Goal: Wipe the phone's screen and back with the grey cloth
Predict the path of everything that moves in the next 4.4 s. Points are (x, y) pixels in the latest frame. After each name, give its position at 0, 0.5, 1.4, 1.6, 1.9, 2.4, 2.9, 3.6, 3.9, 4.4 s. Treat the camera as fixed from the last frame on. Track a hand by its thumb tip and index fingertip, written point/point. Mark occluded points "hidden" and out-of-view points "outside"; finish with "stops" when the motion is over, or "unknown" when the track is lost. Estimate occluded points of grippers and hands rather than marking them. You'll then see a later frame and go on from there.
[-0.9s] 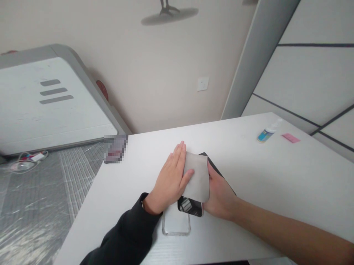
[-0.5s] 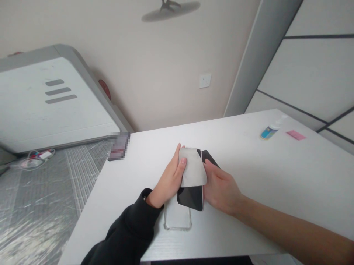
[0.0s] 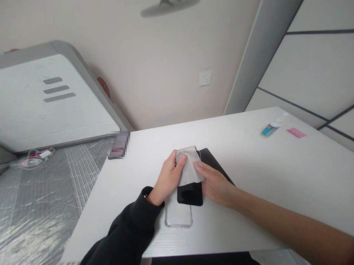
lilac smartphone: (190, 179) (181, 164) (187, 150) (186, 150) (185, 152) (183, 158) (183, 160) (180, 168) (181, 161) (197, 156)
grey cleaning cloth: (189, 166) (174, 154) (186, 158) (185, 158) (182, 158) (174, 155) (174, 153) (167, 157) (167, 162) (175, 170)
left hand: (187, 154)/(187, 155) (165, 144)/(174, 147) (179, 152)/(177, 155) (182, 155)/(183, 162) (183, 156)/(182, 156) (173, 151)/(173, 156) (174, 153)/(175, 152) (158, 144)/(172, 146) (154, 143)/(179, 148) (166, 150)/(188, 155)
right hand: (191, 162)/(182, 161) (187, 172)/(179, 165) (194, 160)/(186, 152) (193, 161)/(185, 152) (191, 162)/(184, 157) (189, 166)/(181, 158) (188, 168)/(179, 160) (186, 172)/(186, 165) (191, 161)/(190, 157) (206, 146)/(209, 141)

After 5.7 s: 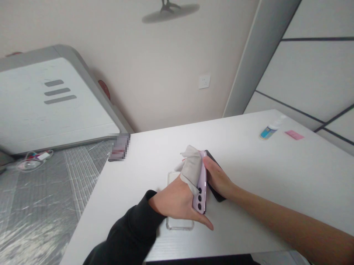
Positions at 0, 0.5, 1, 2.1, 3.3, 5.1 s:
lilac smartphone: (200, 182) (213, 175) (215, 172) (217, 177) (221, 166) (220, 187)
grey cleaning cloth: (191, 168) (191, 168) (179, 163) (177, 165) (177, 161) (203, 173)
left hand: (216, 229)/(211, 163) (191, 187)/(198, 169) (172, 160)/(183, 149) (175, 166)/(184, 154) (163, 161)/(174, 150) (206, 205)/(216, 167)
right hand: (202, 156)/(188, 156) (214, 144)/(195, 148) (212, 143)/(195, 150) (209, 146)/(190, 155) (219, 141)/(201, 142) (209, 151)/(197, 163)

